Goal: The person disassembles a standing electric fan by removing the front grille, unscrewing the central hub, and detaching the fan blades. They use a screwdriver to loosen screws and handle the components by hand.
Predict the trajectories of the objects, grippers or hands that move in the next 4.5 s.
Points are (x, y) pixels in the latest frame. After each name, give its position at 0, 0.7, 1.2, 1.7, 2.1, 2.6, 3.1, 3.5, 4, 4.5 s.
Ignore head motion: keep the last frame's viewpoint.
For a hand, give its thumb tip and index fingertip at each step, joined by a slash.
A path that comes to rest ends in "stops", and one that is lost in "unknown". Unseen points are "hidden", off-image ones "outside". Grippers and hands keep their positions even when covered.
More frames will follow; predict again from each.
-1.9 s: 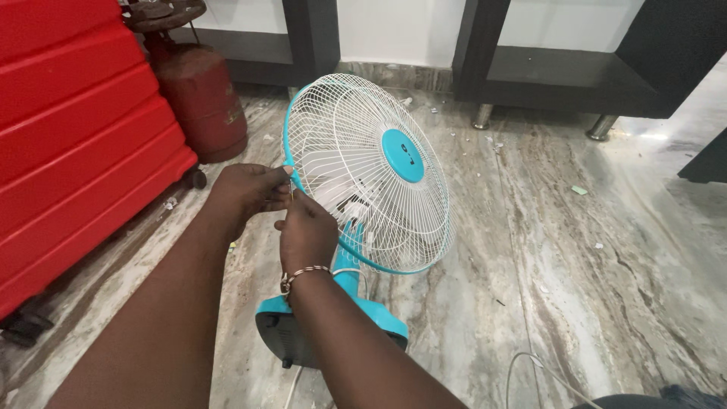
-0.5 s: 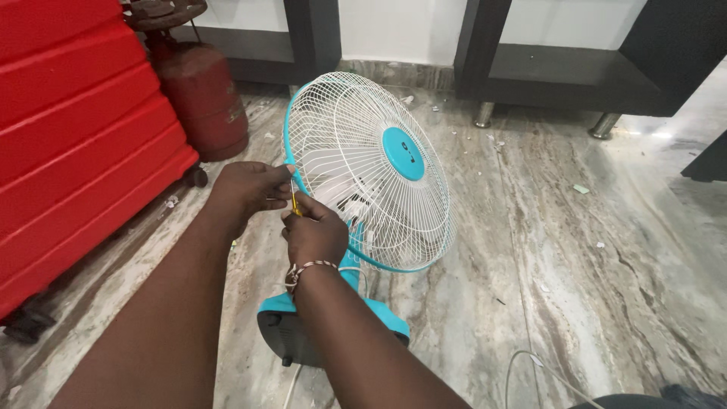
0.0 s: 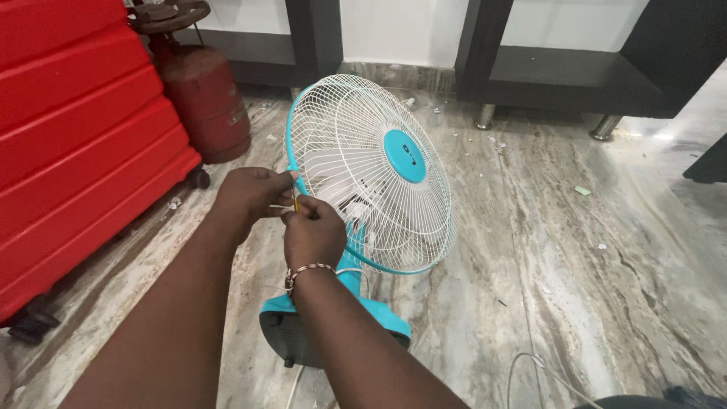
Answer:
teal table fan body with blades and rear grille: (353, 244) (339, 256) (349, 258) (349, 263) (345, 264) (339, 272) (345, 271) (348, 255) (363, 250) (371, 268)
white wire front grille with teal center cap: (386, 165) (379, 172) (389, 171) (388, 176) (390, 174) (382, 172) (382, 171) (401, 183) (497, 206) (545, 239)
teal plastic rim ring: (365, 177) (361, 182) (367, 180) (367, 182) (370, 181) (366, 179) (367, 179) (394, 183) (470, 209) (555, 199)
small yellow screwdriver: (296, 202) (424, 213) (430, 226) (436, 237) (441, 246) (374, 251) (373, 251) (388, 232) (405, 232) (469, 220)
left hand: (291, 176)/(287, 188) (349, 199)/(302, 217) (342, 209)/(309, 216) (332, 204)/(316, 211) (325, 211)/(311, 216) (338, 207)/(316, 209) (344, 203)/(320, 209) (340, 200)/(322, 211) (357, 198)/(345, 210) (353, 238)/(321, 224)
right hand: (287, 211)/(299, 201) (400, 205)/(391, 221) (418, 249)/(407, 273) (415, 255)/(416, 269) (417, 239)/(428, 244) (363, 260)/(373, 245) (371, 260)/(378, 254) (382, 249)/(393, 238) (403, 250)/(412, 234) (468, 240)/(478, 221)

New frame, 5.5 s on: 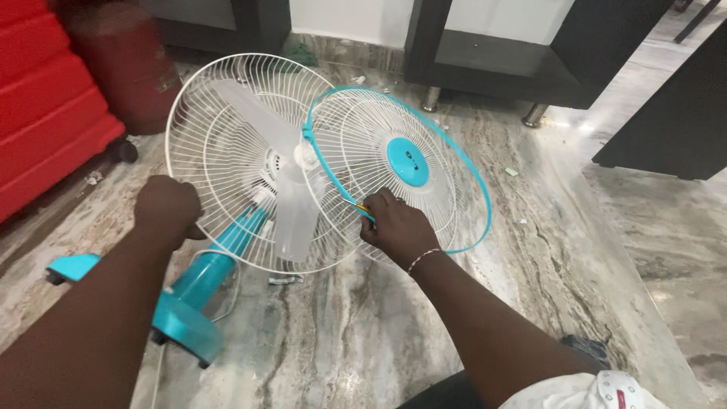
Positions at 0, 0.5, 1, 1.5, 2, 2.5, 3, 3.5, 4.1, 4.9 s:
teal table fan body with blades and rear grille: (259, 207) (184, 217) (158, 202) (134, 223) stops
white wire front grille with teal center cap: (392, 170) (293, 194) (293, 194) (277, 186) (207, 168) (278, 148) (364, 218) (328, 240) (338, 238) (333, 233)
teal plastic rim ring: (399, 170) (359, 174) (406, 187) (406, 184) (419, 208) (398, 211) stops
small yellow screwdriver: (362, 207) (348, 210) (362, 208) (370, 225) (370, 235) (404, 218) (516, 226) (438, 225) (350, 223) (329, 204)
left hand: (198, 213)/(186, 217) (89, 260)/(72, 241) (159, 215)/(90, 190) (216, 195)/(198, 198) (142, 163)/(129, 149) (296, 157)/(266, 103) (384, 279)/(406, 235) (320, 322)/(329, 313) (318, 307)/(307, 296) (331, 274)/(300, 227)
right hand: (364, 221)/(370, 208) (352, 225)/(359, 213) (370, 220)/(378, 210) (370, 234)/(372, 227) (376, 246)/(373, 239) (387, 222)/(380, 220) (502, 202)/(493, 204) (388, 232)/(401, 217) (348, 224)/(348, 208) (318, 214)/(320, 208)

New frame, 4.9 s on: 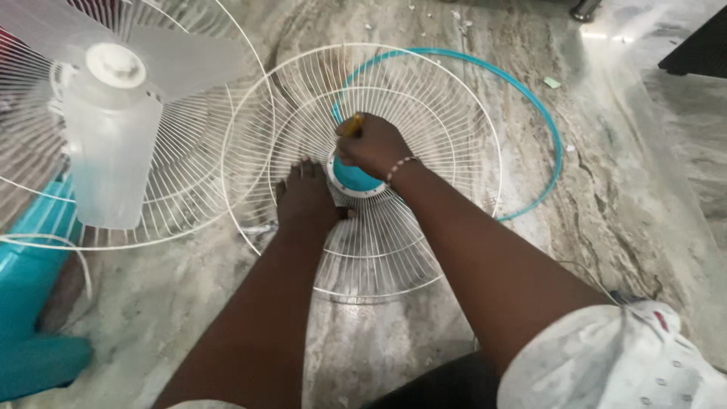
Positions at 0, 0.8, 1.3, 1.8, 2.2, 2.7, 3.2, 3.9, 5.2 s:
small yellow screwdriver: (351, 127) (355, 143) (351, 143) (360, 143) (361, 145) (365, 139) (357, 141) (358, 143) (354, 137)
right hand: (337, 141)/(339, 133) (346, 163)/(352, 147) (341, 162)/(348, 148) (344, 157)/(359, 134) (343, 152)/(361, 130) (346, 150)/(365, 132) (339, 152)/(359, 134) (339, 152)/(358, 133) (345, 139)/(345, 113)

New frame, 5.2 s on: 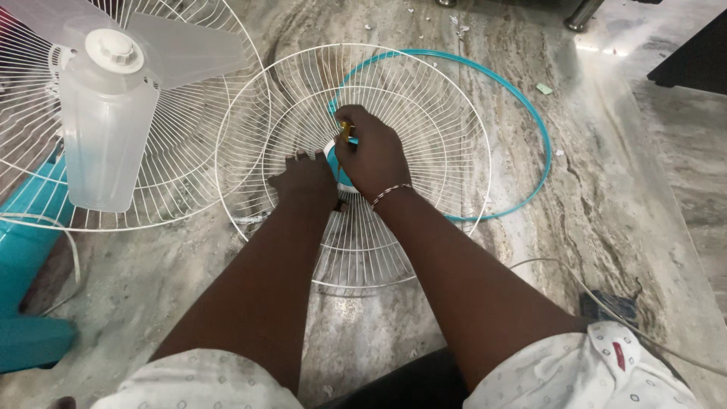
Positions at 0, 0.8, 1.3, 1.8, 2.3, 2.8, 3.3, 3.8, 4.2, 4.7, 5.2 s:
small yellow screwdriver: (344, 135) (343, 135) (342, 138) (345, 138) (347, 136) (348, 146) (340, 141) (340, 140) (350, 137) (372, 141) (393, 130)
left hand: (345, 208)/(316, 152) (344, 199)/(317, 151) (350, 209)/(330, 163) (331, 189)/(335, 186) (329, 188)/(331, 178) (330, 189)/(332, 181) (327, 184)/(333, 182) (330, 184)/(332, 184) (333, 183)/(336, 184) (344, 173)/(332, 171) (334, 170)/(328, 161)
right hand: (335, 136)/(336, 111) (333, 142)/(340, 119) (333, 143)/(338, 121) (337, 141)/(344, 121) (343, 140)/(344, 114) (342, 141)/(346, 120) (336, 139)/(334, 117) (336, 138)/(333, 118) (349, 133)/(347, 113) (375, 128)/(379, 110) (400, 118)/(407, 98)

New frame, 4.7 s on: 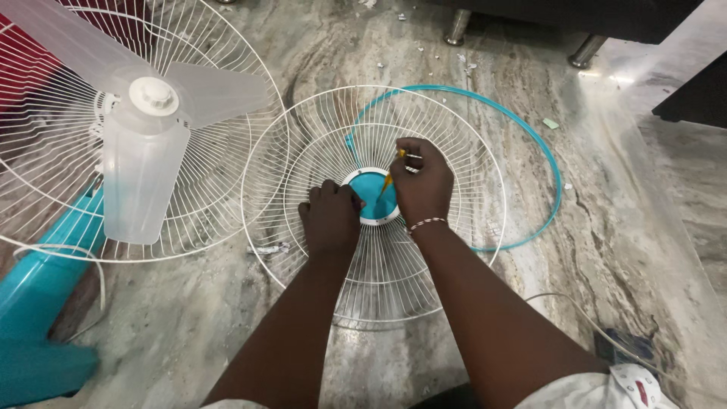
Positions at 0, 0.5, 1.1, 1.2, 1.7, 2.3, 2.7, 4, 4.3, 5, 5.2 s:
small yellow screwdriver: (392, 173) (411, 162) (375, 138) (371, 139) (366, 142) (361, 144) (358, 145) (358, 142) stops
left hand: (362, 202)/(351, 200) (353, 199)/(347, 190) (381, 214)/(351, 170) (380, 216)/(349, 171) (379, 218)/(348, 171) stops
right hand: (395, 161)/(399, 144) (418, 152)/(424, 133) (379, 132)/(380, 112) (374, 134)/(373, 112) (369, 137)/(368, 119) (351, 143)/(356, 122) (355, 139)/(351, 116) (352, 136)/(352, 112) (347, 138)/(341, 116) (342, 139)/(347, 118) (351, 135)/(353, 112)

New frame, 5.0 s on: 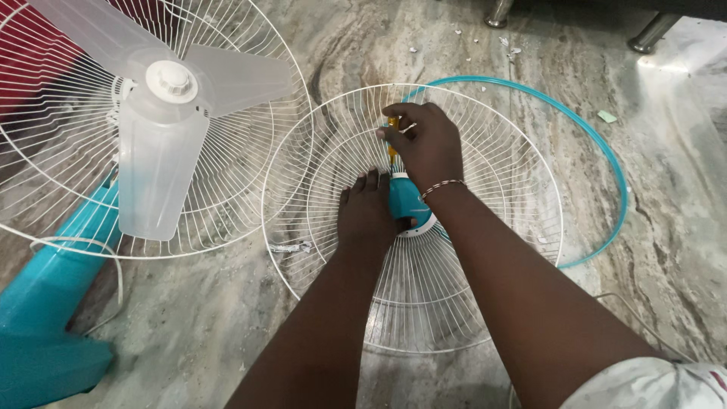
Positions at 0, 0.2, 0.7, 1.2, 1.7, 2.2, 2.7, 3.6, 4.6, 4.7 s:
small yellow screwdriver: (393, 136) (396, 132) (402, 131) (408, 129) (409, 130) (406, 161) (395, 170) (456, 153) (453, 164) (453, 165)
left hand: (414, 227)/(382, 173) (415, 227)/(383, 173) (415, 227)/(384, 172) (415, 226)/(385, 172) (414, 227)/(385, 172) (415, 227)/(384, 170) (420, 226)/(376, 166) (418, 231)/(420, 178) stops
right hand: (381, 135)/(389, 111) (391, 130)/(395, 104) (396, 128)/(396, 102) (397, 131)/(400, 107) (397, 130)/(402, 104) (392, 177)/(404, 163) (395, 172)/(397, 171) (441, 144)/(448, 143) (446, 151)/(453, 145) (446, 152)/(453, 146)

